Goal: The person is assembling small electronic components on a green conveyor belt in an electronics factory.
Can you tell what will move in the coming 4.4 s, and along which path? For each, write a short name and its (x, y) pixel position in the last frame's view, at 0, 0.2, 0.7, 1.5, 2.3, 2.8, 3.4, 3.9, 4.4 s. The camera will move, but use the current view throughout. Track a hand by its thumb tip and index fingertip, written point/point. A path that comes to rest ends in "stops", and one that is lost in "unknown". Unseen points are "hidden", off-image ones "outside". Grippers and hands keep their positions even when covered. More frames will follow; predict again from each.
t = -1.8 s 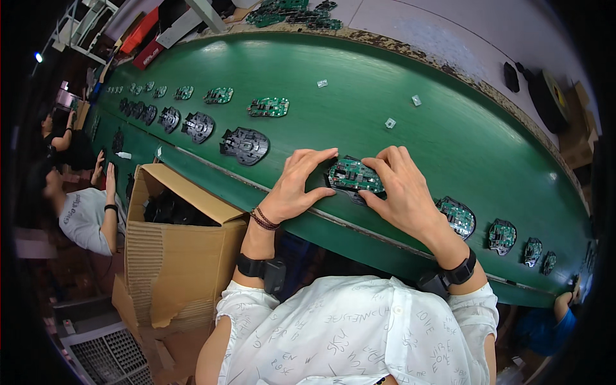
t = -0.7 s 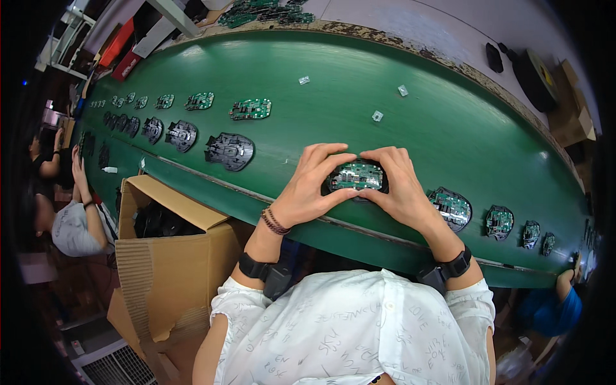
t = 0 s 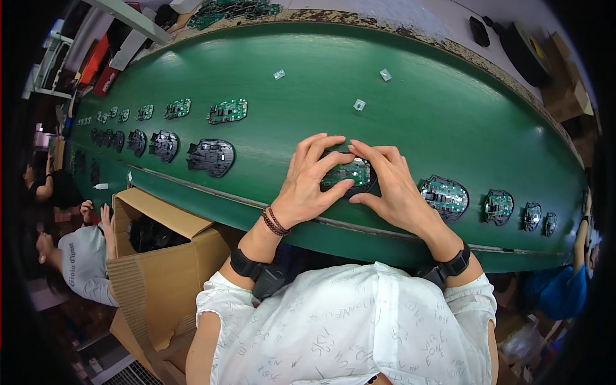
green mouse circuit board: (346, 172) (348, 175) (348, 184) hidden hidden hidden (369, 182) (375, 183) (371, 192)
black plastic mouse base: (348, 176) (349, 178) (351, 173) (384, 177) (388, 193) (382, 194) (367, 178) (376, 187) (375, 195)
left hand: (345, 183)/(349, 157) (344, 184)/(346, 156) (341, 174)/(335, 163) (352, 178)/(354, 168) (358, 205)/(366, 205) (351, 200)/(362, 206) (351, 170)/(343, 151) (352, 137)/(356, 113) (318, 60)/(326, 53)
right hand: (355, 199)/(354, 141) (354, 200)/(353, 143) (356, 178)/(360, 161) (391, 187)/(388, 169) (396, 208)/(387, 193) (391, 211)/(382, 198) (388, 174)/(387, 152) (388, 169)/(392, 160) (390, 172)/(395, 155)

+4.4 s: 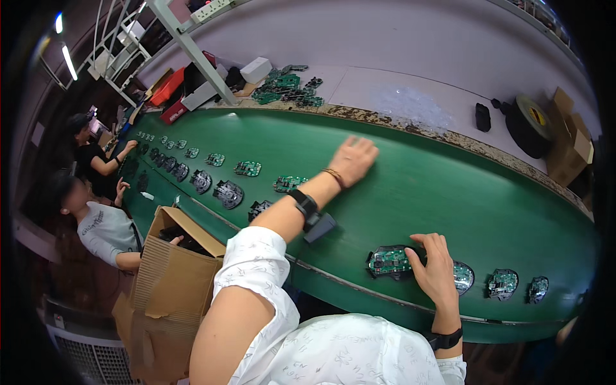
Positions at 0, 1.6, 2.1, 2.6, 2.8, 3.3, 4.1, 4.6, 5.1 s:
green mouse circuit board: (390, 261) (457, 307) stops
black plastic mouse base: (393, 264) (457, 310) stops
left hand: (364, 156)/(370, 152) (266, 325)/(262, 323) (274, 332)/(270, 332) (280, 335)/(275, 334) (265, 330)/(261, 328) (242, 332)/(237, 330) (278, 335)/(278, 337) (353, 220)/(356, 197) (421, 119)/(414, 103)
right hand: (408, 251)/(414, 238) (399, 362)/(388, 361) outside (378, 382)/(374, 380) (382, 373)/(379, 370) (406, 369)/(404, 368) (440, 343)/(438, 346) (466, 347)/(464, 341) (491, 361)/(492, 354)

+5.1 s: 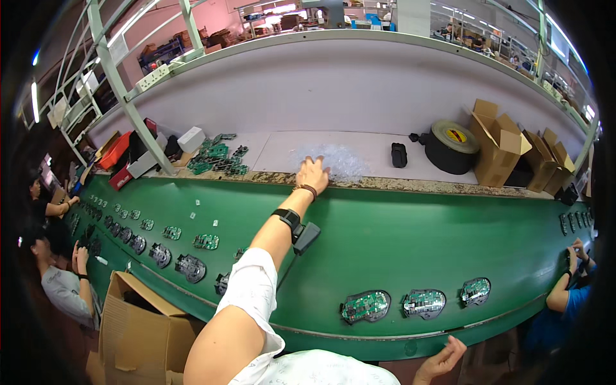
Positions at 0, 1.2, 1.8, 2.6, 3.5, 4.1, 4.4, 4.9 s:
handful of clear plastic lenses: hidden (344, 162) (331, 151) (356, 158) (167, 198) (165, 187) hidden hidden
left hand: (329, 169)/(322, 157) (354, 169)/(348, 166) (336, 146)/(329, 153) (346, 150)/(347, 151) (167, 191)/(172, 192) (156, 175)/(152, 184) (177, 175)/(177, 173) (249, 219)/(239, 216)
right hand: (452, 344)/(451, 338) (435, 328)/(437, 325) (435, 327)/(437, 324) (451, 322)/(452, 322) (461, 310)/(465, 310) (467, 314)/(470, 315) (464, 313)/(467, 314) (468, 323)/(471, 317)

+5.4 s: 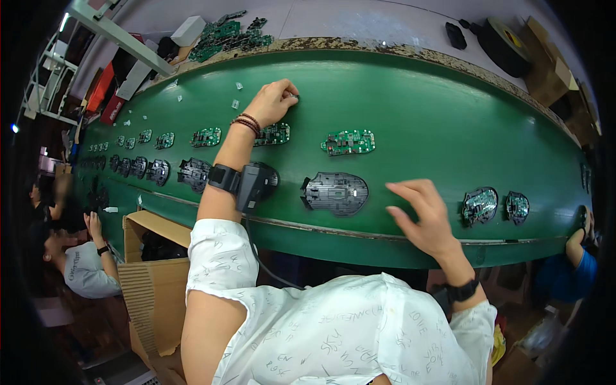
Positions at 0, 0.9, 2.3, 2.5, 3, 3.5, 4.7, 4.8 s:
green mouse circuit board: (348, 142) (348, 142) (364, 143) (361, 143) (407, 161) stops
black plastic mouse base: (335, 193) (381, 202) (379, 195) (379, 195) (380, 199) stops
small clear plastic lens: (294, 97) hidden (382, 197) stops
left hand: (294, 98)/(291, 94) (376, 204)/(377, 199) outside/(383, 377) outside (371, 200)/(375, 193) (368, 201)/(370, 195) (372, 202)/(375, 195) (371, 201)/(375, 195)
right hand: (390, 209)/(392, 185) (375, 224)/(393, 168) (362, 152)/(363, 118) (362, 153)/(360, 124) (405, 175)/(410, 148) (403, 175)/(410, 148) unknown

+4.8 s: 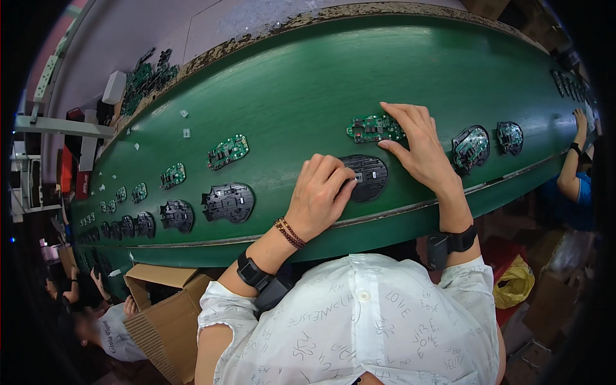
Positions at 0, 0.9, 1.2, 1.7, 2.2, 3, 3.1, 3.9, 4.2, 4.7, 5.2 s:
green mouse circuit board: (376, 128) (351, 178) (351, 178) (340, 180) (338, 180) (341, 179) (339, 179) (332, 188) (329, 187) (318, 189) (306, 190)
black plastic mouse base: (357, 178) (352, 178) (350, 178) (338, 180) (341, 182) (344, 182) (342, 183) (332, 179) (329, 180) (313, 203) (303, 203)
left hand: (350, 182)/(351, 175) (336, 203)/(327, 149) (333, 204)/(324, 151) (325, 205)/(317, 154) (339, 198)/(334, 157) (341, 191)/(342, 165) (340, 191)/(341, 165) (327, 184)/(320, 174) (323, 188)/(318, 174) (302, 212)/(302, 217) (291, 208)/(292, 210)
right hand: (385, 142)/(384, 102) (376, 195)/(364, 160) (371, 193)/(360, 159) (360, 195)/(343, 162) (353, 196)/(338, 155) (353, 205)/(345, 141) (352, 205)/(344, 142) (340, 179)/(346, 171) (338, 184)/(342, 174) (342, 212)/(328, 207) (332, 215)/(312, 207)

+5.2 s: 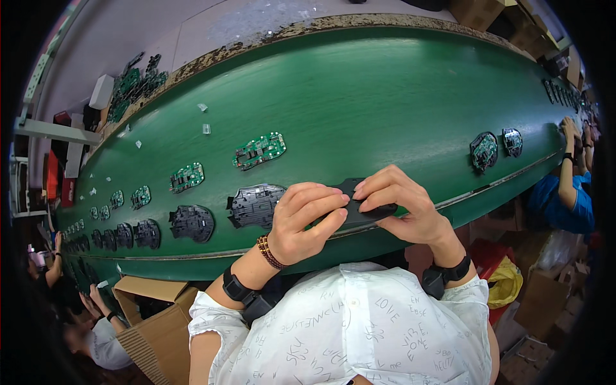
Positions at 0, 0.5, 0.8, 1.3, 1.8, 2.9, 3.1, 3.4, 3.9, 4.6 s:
green mouse circuit board: (352, 191) (342, 193) (340, 192) (422, 148) stops
black plastic mouse base: (354, 203) (341, 190) (341, 194) (424, 152) stops
green mouse circuit board: (259, 150) (259, 150) (259, 150) (259, 150) (259, 150) (322, 156) (322, 155) (321, 155) (330, 152) (271, 204)
black plastic mouse base: (256, 206) (256, 206) (256, 206) (256, 206) (256, 206) (279, 204) (282, 203) (283, 204) (276, 203) (271, 203)
small clear plastic lens: (206, 129) (206, 129) (206, 129) (211, 129) (229, 111) hidden hidden hidden (286, 202) hidden
left hand: (332, 211)/(343, 211) (329, 181)/(326, 177) (326, 176)/(323, 175) (217, 128)/(210, 121) (233, 107)/(224, 112) (276, 199)/(272, 194) (280, 203)/(277, 197) (285, 205)/(281, 199) (274, 210)/(266, 184) (272, 226)/(258, 174)
right hand: (373, 216)/(363, 206) (362, 190)/(354, 169) (358, 178)/(348, 165) (439, 139)/(435, 129) (276, 164)/(266, 125) (342, 167)/(330, 138) (344, 167)/(331, 137) (344, 167)/(332, 136) (347, 167)/(346, 134) (307, 216)/(288, 184)

